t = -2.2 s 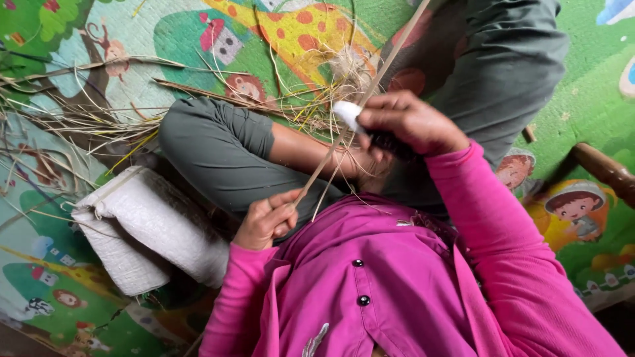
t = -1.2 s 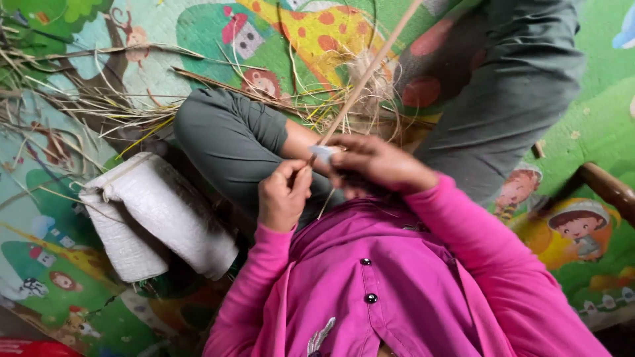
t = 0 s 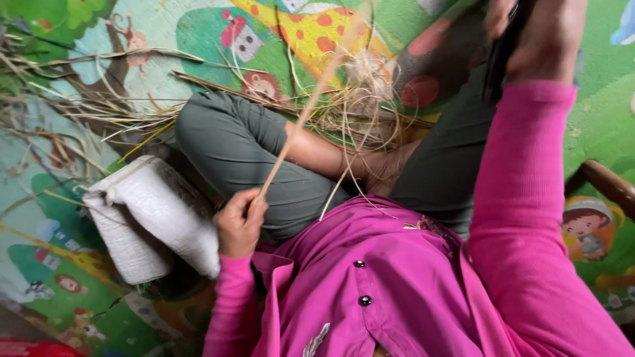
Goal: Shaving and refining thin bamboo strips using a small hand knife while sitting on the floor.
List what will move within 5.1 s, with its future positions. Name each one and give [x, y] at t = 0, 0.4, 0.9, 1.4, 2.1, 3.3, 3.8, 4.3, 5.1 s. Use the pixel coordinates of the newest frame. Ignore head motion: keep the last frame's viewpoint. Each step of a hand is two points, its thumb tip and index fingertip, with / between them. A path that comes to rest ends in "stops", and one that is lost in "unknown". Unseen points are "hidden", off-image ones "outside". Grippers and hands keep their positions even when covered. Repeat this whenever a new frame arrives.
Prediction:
small black-handled knife: [503, 45] [419, 71] [348, 147] [377, 113] [353, 140] [365, 130] [390, 89] [438, 42] [362, 126]
long thin bamboo strip: [303, 119] [355, 109] [351, 95] [349, 112] [347, 104] [354, 104] [343, 119] [335, 120] [348, 107]
left hand: [261, 203]/[260, 193] [313, 168]/[319, 159] [319, 150]/[323, 153] [310, 170]/[316, 168] [314, 165]/[317, 163] [316, 170]/[324, 153] [288, 207]/[296, 188] [262, 224]/[270, 206] [305, 176]/[307, 169]
right hand: outside [410, 47]/[408, 58] [340, 132]/[336, 139] [368, 94]/[367, 105] [344, 127]/[343, 135] [357, 117]/[356, 127] [383, 73]/[379, 84] [423, 13]/[419, 21] [356, 111]/[355, 117]

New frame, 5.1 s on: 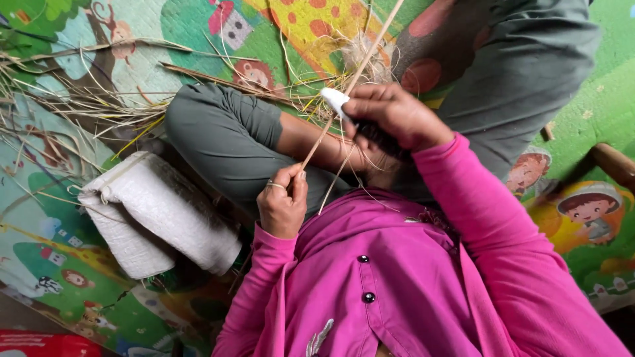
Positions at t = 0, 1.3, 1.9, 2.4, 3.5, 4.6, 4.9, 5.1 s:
small black-handled knife: [357, 121] [317, 157] [407, 45] [355, 124] [443, 31] [421, 40] [362, 103] [344, 161]
long thin bamboo strip: [342, 101] [312, 125] [323, 115] [330, 113] [332, 111] [331, 108] [334, 112] [344, 112]
left hand: [300, 173]/[302, 166] [274, 182]/[276, 177] [259, 207]/[258, 201] [278, 206]/[284, 200] [251, 230]/[257, 218] [267, 205]/[272, 201] [298, 185]/[303, 167] [310, 176]/[317, 163]
right hand: [350, 105]/[349, 112] [311, 151]/[303, 152] [399, 21]/[394, 31] [344, 109]/[335, 113] outside [414, 2]/[409, 27] [358, 89]/[354, 103] [334, 153]/[331, 161]

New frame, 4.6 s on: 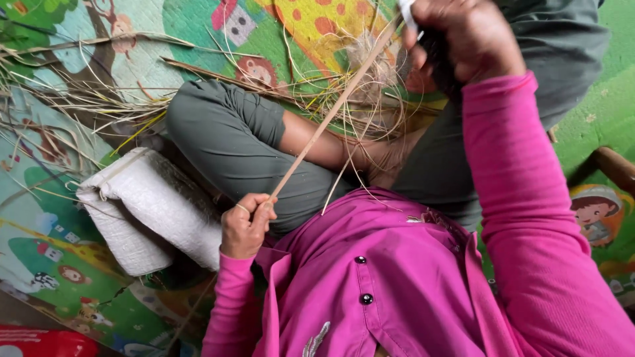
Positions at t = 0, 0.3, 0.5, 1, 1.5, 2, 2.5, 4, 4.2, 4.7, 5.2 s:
small black-handled knife: [427, 42] [366, 104] [347, 162] [395, 116] [349, 166] [402, 110] [452, 56] [388, 118] [355, 161] [391, 122] [412, 85]
long thin bamboo strip: [334, 109] [338, 113] [348, 113] [368, 118] [354, 113] [365, 120] [359, 126] [367, 111] [363, 104] [375, 111] [366, 110]
left hand: [269, 205]/[274, 201] [300, 185]/[306, 167] [312, 177]/[319, 164] [302, 206]/[311, 191] [307, 192]/[314, 176] [288, 219]/[301, 208] [261, 237]/[275, 227] [315, 181]/[319, 171] [321, 169]/[324, 165] [319, 183]/[326, 173] [300, 203]/[310, 192]
right hand: [420, 3]/[414, 28] [362, 90]/[358, 104] [337, 154]/[334, 161] [392, 101]/[380, 106] [343, 158]/[344, 170] [397, 96]/[391, 112] [450, 33]/[435, 42] [380, 102]/[378, 112] [346, 151]/[336, 152] [385, 106]/[382, 117] [408, 66]/[399, 80]

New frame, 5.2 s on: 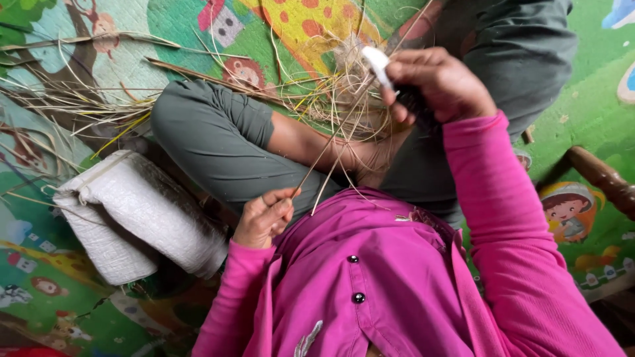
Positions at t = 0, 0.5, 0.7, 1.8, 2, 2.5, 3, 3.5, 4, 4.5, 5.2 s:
small black-handled knife: [397, 86] [353, 135] [337, 163] [377, 102] [361, 143] [373, 127] [365, 144] [393, 113] [420, 79] [438, 41] [363, 147]
long thin bamboo strip: [352, 111] [346, 101] [347, 97] [352, 102] [366, 85] [370, 89] [364, 91] [368, 105] [365, 110] [352, 108] [353, 80]
left hand: [287, 204]/[296, 194] [299, 183]/[303, 172] [308, 164]/[311, 163] [313, 162]/[319, 138] [325, 138]/[331, 126] [321, 157]/[328, 149] [318, 161]/[324, 153] [317, 172]/[324, 164] [292, 205]/[304, 194] [280, 207]/[291, 195] [321, 147]/[325, 130]
right hand: [393, 68]/[384, 81] [350, 122]/[340, 125] [328, 150]/[317, 150] [370, 83]/[360, 86] [353, 128]/[340, 123] [367, 111]/[366, 123] [355, 127]/[352, 132] [386, 95]/[381, 106] [415, 56]/[405, 67] [433, 5]/[417, 5] [357, 129]/[340, 112]

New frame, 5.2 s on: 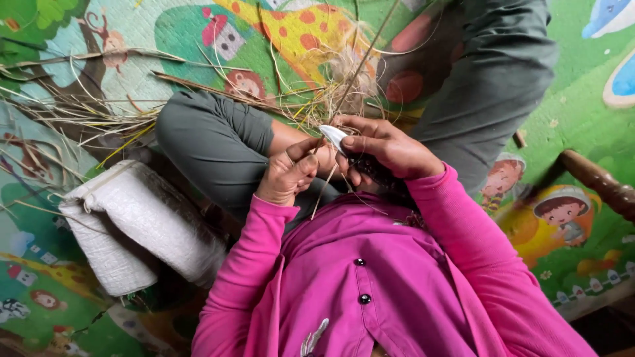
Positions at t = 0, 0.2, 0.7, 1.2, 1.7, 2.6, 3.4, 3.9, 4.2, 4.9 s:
small black-handled knife: [357, 157] [342, 157] [355, 137] [385, 100] [448, 52] [348, 142] [409, 78] [369, 150] stops
long thin bamboo strip: [345, 95] [355, 99] [352, 102] [352, 104] [366, 93] [351, 93] [329, 98] [340, 84] stops
left hand: [317, 158]/[321, 143] [323, 150]/[328, 151] [321, 155]/[323, 143] [305, 170]/[306, 156] [316, 157]/[319, 141] [320, 147]/[323, 138] [294, 160]/[303, 155] [312, 141]/[317, 153] [312, 143]/[320, 148] [312, 142]/[320, 141]
right hand: [350, 139]/[334, 125] [336, 140]/[319, 128] [345, 119]/[345, 129] [376, 82]/[373, 89] [443, 18]/[434, 25] [340, 124]/[332, 125] [422, 48]/[410, 51] [340, 118]/[342, 133] [340, 116]/[343, 131] [341, 118]/[341, 127]

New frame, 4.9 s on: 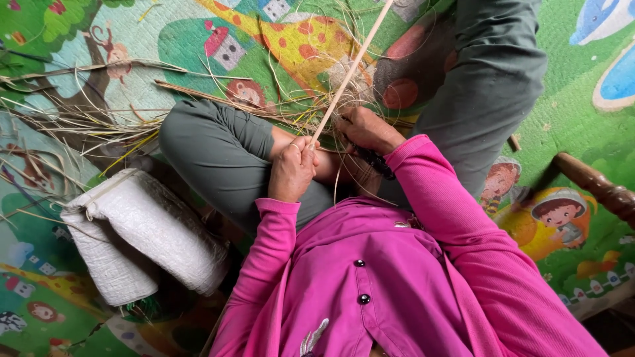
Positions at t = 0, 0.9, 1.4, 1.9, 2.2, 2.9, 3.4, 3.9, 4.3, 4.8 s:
small black-handled knife: [367, 156] [352, 157] [350, 156] [381, 117] [408, 88] [462, 41] [335, 153] [381, 102] [397, 87] [422, 66]
long thin bamboo strip: [340, 91] [338, 92] [346, 103] [350, 113] [349, 113] [305, 117] [336, 99] [337, 110] [335, 112] [332, 118]
left hand: [311, 148]/[319, 147] [310, 146]/[315, 123] [314, 159]/[318, 142] [313, 168]/[320, 151] [302, 177]/[312, 156] [254, 194]/[262, 175] [304, 153]/[307, 136] [289, 176]/[293, 156] [280, 184]/[282, 165] [282, 188]/[281, 173]
right hand: [340, 124]/[340, 133] [344, 137]/[331, 123] [337, 138]/[329, 140] [370, 101]/[366, 107] [396, 66]/[389, 69] [459, 11]/[455, 14] [323, 137]/[317, 141] [372, 81]/[369, 84] [387, 62]/[377, 61] [421, 29]/[408, 25]

